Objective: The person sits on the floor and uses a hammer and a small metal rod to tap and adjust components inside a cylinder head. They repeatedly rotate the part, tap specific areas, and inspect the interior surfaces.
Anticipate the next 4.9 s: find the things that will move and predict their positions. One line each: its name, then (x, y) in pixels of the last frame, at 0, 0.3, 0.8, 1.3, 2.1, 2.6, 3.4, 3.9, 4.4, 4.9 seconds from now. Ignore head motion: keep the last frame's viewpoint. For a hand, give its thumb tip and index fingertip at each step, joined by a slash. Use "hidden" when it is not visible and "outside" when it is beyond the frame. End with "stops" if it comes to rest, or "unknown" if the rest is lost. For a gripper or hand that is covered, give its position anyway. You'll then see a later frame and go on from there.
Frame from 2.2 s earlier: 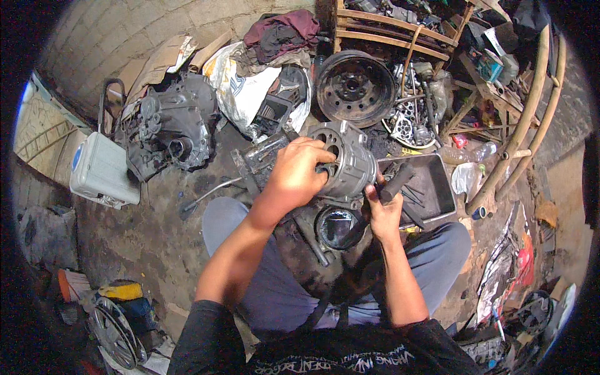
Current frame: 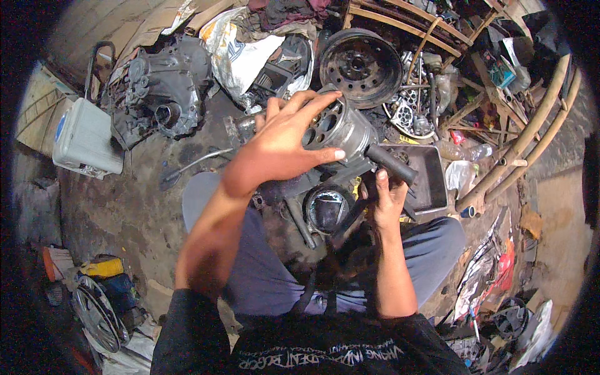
large cylindrical metal housing: (337, 131) (346, 126) (357, 132) (324, 110) (309, 104) (308, 105) (294, 103) (302, 106) (283, 103) (269, 95)
metal-handled hammer: (373, 193) (384, 191) (406, 201) (397, 183) (361, 192) (361, 189) (395, 200) (422, 193) (372, 186) (399, 196)
short round metal cylinder block with bores: (362, 152) (365, 156) (367, 173) (339, 157) hidden hidden (326, 134) (336, 129) (318, 121) (304, 93)
left hand: (336, 157)/(331, 97) (349, 153)/(348, 92) (363, 158)/(367, 100) (341, 134)/(325, 73) (323, 124)/(301, 65) (319, 123)/(298, 68) (306, 103)/(263, 61) (309, 98)/(266, 64) (277, 93)/(245, 61) (251, 76)/(257, 66)
right hand: (380, 168)/(379, 159) (386, 170)/(384, 160) (398, 194)/(400, 180) (383, 179)/(389, 157) (349, 184)/(361, 169) (353, 187)/(363, 167) (379, 163)/(380, 150) (485, 152)/(463, 146) (410, 161)/(403, 165) (398, 159)/(385, 159)

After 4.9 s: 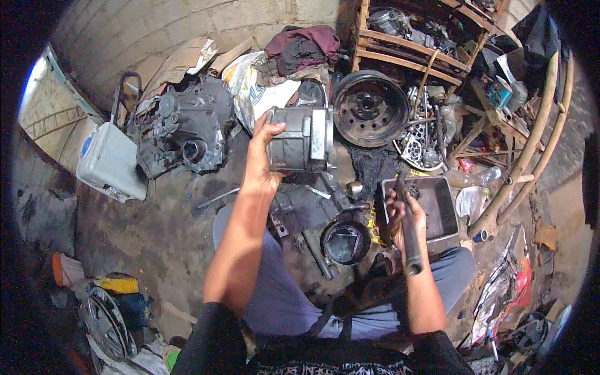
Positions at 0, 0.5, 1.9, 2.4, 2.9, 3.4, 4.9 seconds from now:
large cylindrical metal housing: (293, 141) (309, 141) (314, 139) (316, 141) (312, 137) (311, 138) (286, 131)
metal-handled hammer: (408, 225) (407, 204) (368, 203) (376, 210) (354, 209) (365, 205) (410, 199)
short round metal cylinder block with bores: (322, 139) (323, 119) (341, 150) (344, 153) (336, 148) (342, 145) (351, 243)
left hand: (279, 125)/(282, 114) (282, 122)/(309, 124) (330, 155)/(315, 108) (333, 155)/(318, 111) (323, 147)/(301, 104) (321, 147)/(298, 105) (242, 134)/(275, 110)
right hand: (405, 192)/(394, 193) (399, 208)/(410, 181) (370, 228)/(377, 221) (372, 227)/(379, 221) (366, 232)/(373, 225) (367, 225)/(372, 221) (408, 198)/(398, 197)

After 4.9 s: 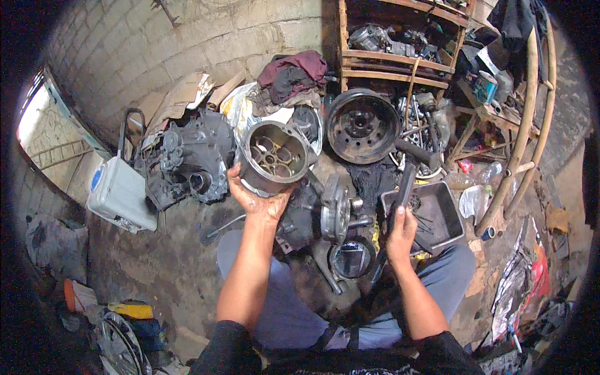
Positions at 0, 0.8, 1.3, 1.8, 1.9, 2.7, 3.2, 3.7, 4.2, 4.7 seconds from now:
large cylindrical metal housing: (275, 157) (298, 179) (302, 189) (307, 198) (309, 200) (309, 204) (300, 191) (304, 188) (311, 187) (312, 182)
metal-handled hammer: (400, 206) (386, 246) (388, 234) (389, 206) (393, 204) (393, 206) (398, 192) (378, 214) (370, 211) (372, 217)
left hand: (235, 165)/(263, 140) (262, 174)/(291, 158) (261, 180)/(295, 171) (269, 184)/(303, 166) (271, 184)/(306, 165) (268, 193)/(303, 164) (265, 182)/(289, 162) (270, 178)/(293, 161) (276, 174)/(303, 162) (268, 173)/(303, 153)
right hand: (398, 206)/(389, 206) (387, 225)/(385, 240) (391, 216)/(387, 227) (397, 201)/(388, 217) (400, 203)/(391, 218) (408, 201)/(394, 216) (404, 185)/(401, 199) (380, 224)/(388, 217) (375, 229)/(378, 213) (377, 236)/(377, 218)

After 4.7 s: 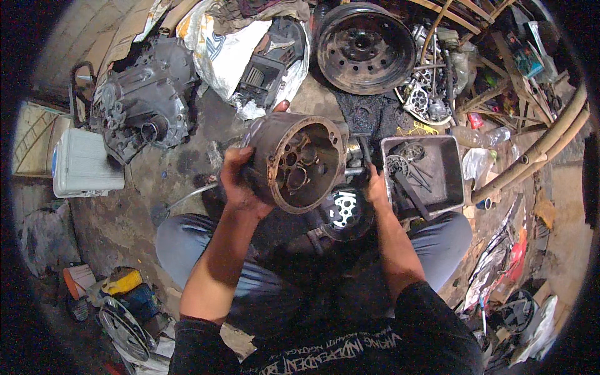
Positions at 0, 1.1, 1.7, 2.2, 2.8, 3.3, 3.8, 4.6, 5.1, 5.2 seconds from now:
large cylindrical metal housing: (295, 162) (338, 187) (372, 213) (340, 200) (271, 174) (278, 180) (284, 188) (272, 186) (277, 185) (277, 185)
metal-handled hammer: (368, 169) (368, 185) stops
plastic bottle of green liquid: (430, 239) (430, 239) (423, 228) (475, 226) (493, 197) (461, 162) (456, 168) (365, 210) (375, 205) (375, 206)
left hand: (219, 151)/(280, 107) (289, 168)/(331, 137) (344, 197)/(375, 165) (282, 175)/(345, 139) (207, 164)/(263, 138) (229, 157)/(264, 157) (238, 159)/(258, 169) (212, 157)/(233, 158) (206, 152)/(256, 145) (208, 152)/(255, 146)
right hand: (369, 183)/(372, 162) (455, 214)/(470, 213) (423, 224)/(439, 228) (473, 222)/(487, 229) (519, 166)/(527, 148) (481, 129)/(480, 113) (484, 132)/(478, 115) (367, 213)/(366, 170) (368, 208)/(368, 166) (371, 208)/(371, 164)

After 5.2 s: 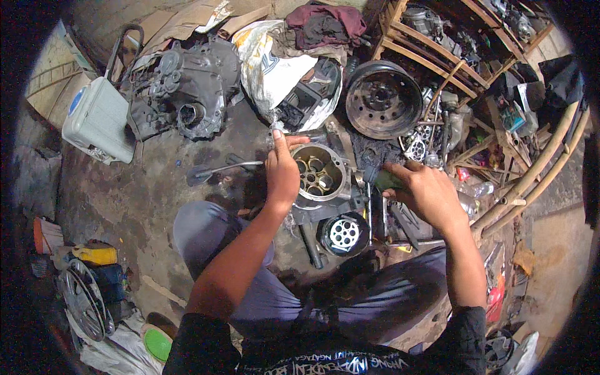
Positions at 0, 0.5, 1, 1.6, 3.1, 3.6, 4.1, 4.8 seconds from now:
plastic bottle of green liquid: (398, 184) (406, 202) (401, 175) (399, 177) (418, 174) (435, 189) (434, 198) (420, 225)
left hand: (275, 131)/(306, 142) (262, 131)/(305, 138) (250, 128)/(301, 133) (249, 127)/(301, 131) (245, 120)/(291, 124) (245, 119)/(291, 122) (247, 117)/(293, 124) (373, 270)/(378, 257)
right hand: (389, 196)/(392, 166) (392, 212)/(387, 184) (384, 185)/(385, 155) (375, 187)/(377, 155) (406, 167)/(402, 158) (413, 199)/(407, 174) (411, 211)/(405, 183) (415, 224)/(422, 202)

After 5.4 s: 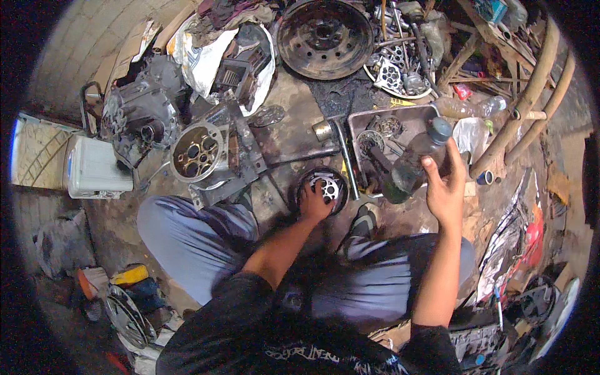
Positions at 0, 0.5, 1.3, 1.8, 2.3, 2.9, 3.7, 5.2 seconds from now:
short round metal cylinder block with bores: (324, 189) (324, 191) (309, 196) (318, 190) (316, 182) (317, 181) (319, 180) (312, 185)
plastic bottle of green liquid: (415, 162) (427, 156) (410, 150) (420, 204) (398, 212) (399, 218) (374, 227) (381, 217)
left hand: (334, 202)/(318, 178) (334, 208)/(322, 179) (284, 174)/(319, 176) (294, 166)/(332, 168) (292, 164)/(330, 164) (291, 165)/(325, 164) (294, 167)/(321, 166) (295, 169)/(316, 175)
right hand: (421, 157)/(439, 134) (432, 149)/(447, 129) (421, 135)/(444, 109) (410, 196)/(417, 169) (377, 212)/(395, 190) (374, 217)/(387, 193) (348, 232)/(355, 208) (348, 218)/(363, 202)

